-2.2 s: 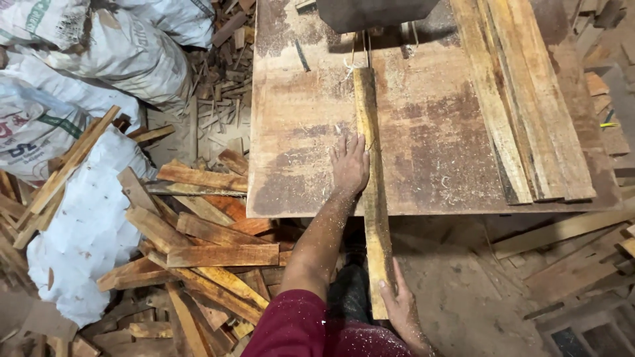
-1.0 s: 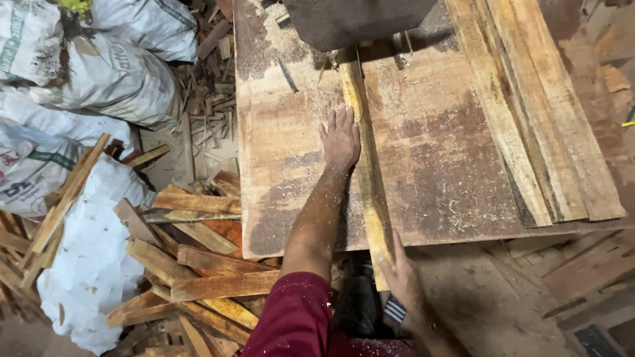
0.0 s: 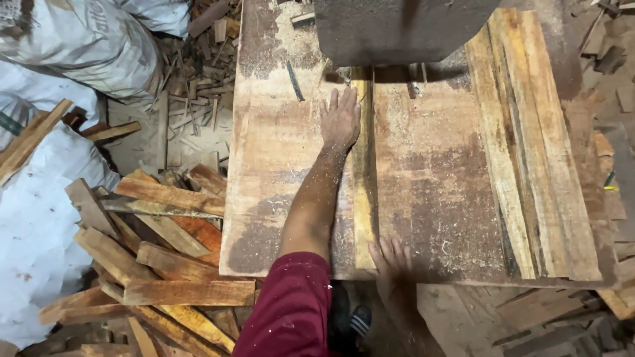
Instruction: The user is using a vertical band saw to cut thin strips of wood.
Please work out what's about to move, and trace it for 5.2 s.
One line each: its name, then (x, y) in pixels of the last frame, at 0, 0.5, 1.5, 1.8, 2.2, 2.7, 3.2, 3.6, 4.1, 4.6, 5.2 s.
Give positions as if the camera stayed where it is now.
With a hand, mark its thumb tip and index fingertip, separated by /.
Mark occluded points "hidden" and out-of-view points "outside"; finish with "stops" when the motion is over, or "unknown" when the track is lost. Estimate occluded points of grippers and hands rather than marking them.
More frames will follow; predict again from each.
yellowish wood strip with dark bark edge: (364, 139) (353, 119) (358, 86) (357, 82) (355, 82) (355, 76) (354, 69) (354, 59) (362, 204) (394, 293) (415, 329)
left hand: (358, 106)/(352, 89) (357, 264)/(350, 218) (362, 195)/(354, 157) (360, 177)/(354, 140) (359, 152)/(354, 115) (356, 126)/(351, 90) (357, 107)/(352, 71) (353, 95)/(350, 61) (367, 325)/(364, 289) (390, 338)/(384, 307) outside/(408, 336)
right hand: (365, 269)/(372, 242) (357, 254)/(363, 226) (359, 191)/(366, 166) (361, 183)/(371, 161) (381, 225)/(387, 208) (380, 217)/(385, 203) (382, 209)/(384, 194) (384, 210)/(387, 196) (386, 278)/(393, 260) outside outside

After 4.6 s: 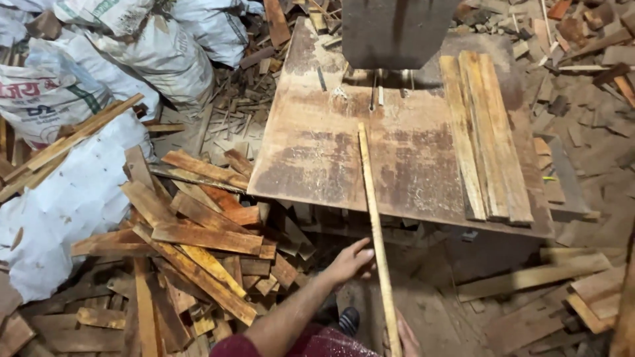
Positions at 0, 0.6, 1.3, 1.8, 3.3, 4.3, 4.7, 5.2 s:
yellowish wood strip with dark bark edge: (378, 238) (391, 246) (382, 225) (384, 202) (404, 247) (382, 193) (384, 188) (384, 168)
left hand: (370, 254)/(368, 240) (385, 265)/(386, 256) (381, 193)/(378, 198) (385, 175)/(381, 179) (396, 196)/(397, 202) (382, 156)/(374, 153) (384, 153)/(379, 156) (384, 135)/(381, 144)
right hand: (401, 323)/(390, 318) (419, 324)/(390, 316) (387, 300)/(402, 276) (393, 272)/(403, 255) (422, 340)/(424, 318) (392, 261)/(400, 245) (392, 257)/(401, 242) (394, 233)/(402, 220)

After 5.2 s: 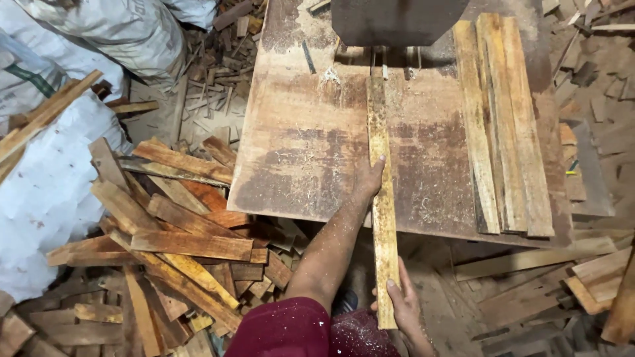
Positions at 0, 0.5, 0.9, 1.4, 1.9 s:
yellowish wood strip with dark bark edge: (382, 198) (384, 162) (383, 139) (378, 104) (385, 174)
left hand: (384, 158)/(380, 165) (386, 144)/(384, 152) (385, 137)/(391, 149) (380, 123)/(385, 135) (383, 213)/(389, 223)
right hand: (390, 282)/(400, 260) (389, 240)/(397, 222) (388, 206)/(397, 190) (382, 155)/(391, 142) (391, 244)/(400, 227)

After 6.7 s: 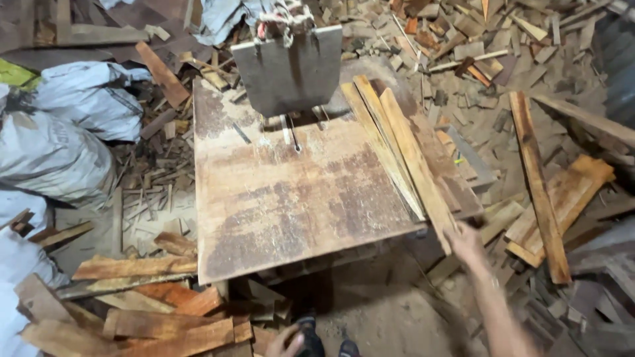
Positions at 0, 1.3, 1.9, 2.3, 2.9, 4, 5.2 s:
pale orange-tan wood strip: (419, 169) (350, 267) (346, 249) (345, 244) (340, 223) (319, 162) (357, 262)
left hand: (306, 339)/(303, 328) (352, 274)/(358, 276) (349, 256)/(355, 257) (348, 254)/(353, 254) (342, 234)/(347, 235) (323, 178)/(329, 187) (369, 304)/(378, 306)
right hand: (443, 232)/(448, 230) (380, 351)/(384, 320) (376, 327)/(380, 298) (374, 324)/(379, 296) (366, 298)/(372, 273) (330, 195)/(336, 179) (386, 338)/(389, 311)

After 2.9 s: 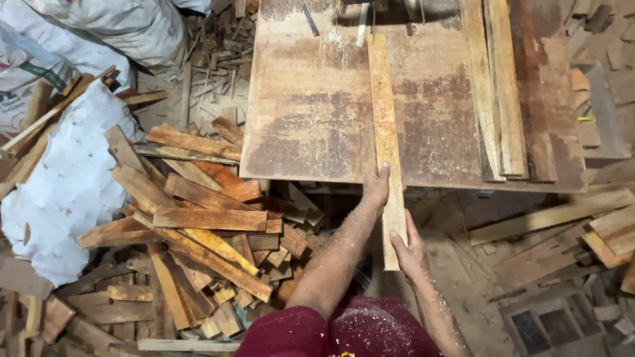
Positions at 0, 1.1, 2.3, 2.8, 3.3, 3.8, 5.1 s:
pale orange-tan wood strip: (387, 151) (385, 84) (393, 192) (397, 172) (391, 142) (396, 155) (393, 123)
left hand: (386, 164)/(391, 166) (383, 96)/(387, 108) (393, 238)/(402, 242) (395, 219)/(405, 223) (388, 189)/(399, 193) (391, 204)/(398, 207) (387, 168)/(393, 169)
right hand: (391, 232)/(405, 210) (384, 117)/(398, 100) (400, 272)/(412, 250) (403, 254)/(415, 231) (399, 220)/(410, 198) (403, 236)/(416, 214) (399, 196)/(410, 179)

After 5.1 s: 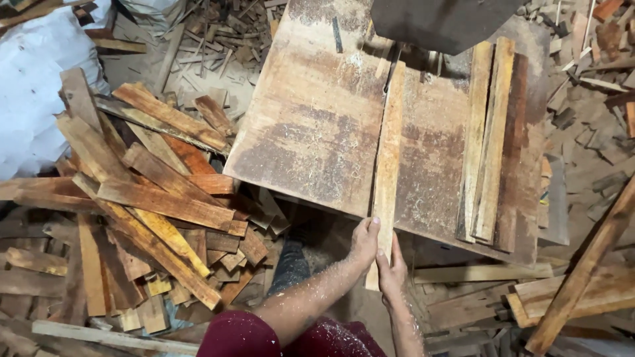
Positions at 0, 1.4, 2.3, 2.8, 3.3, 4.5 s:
pale orange-tan wood strip: (387, 174) (350, 251) (19, 59) (17, 23) stops
light yellow wood strip with knot: (494, 137) (494, 137) (494, 137) (494, 137) (471, 146) (366, 273)
left hand: (375, 219)/(378, 220) (344, 292)/(348, 290) outside (229, 283)/(228, 278) (232, 261)/(232, 256) (364, 271)/(361, 271)

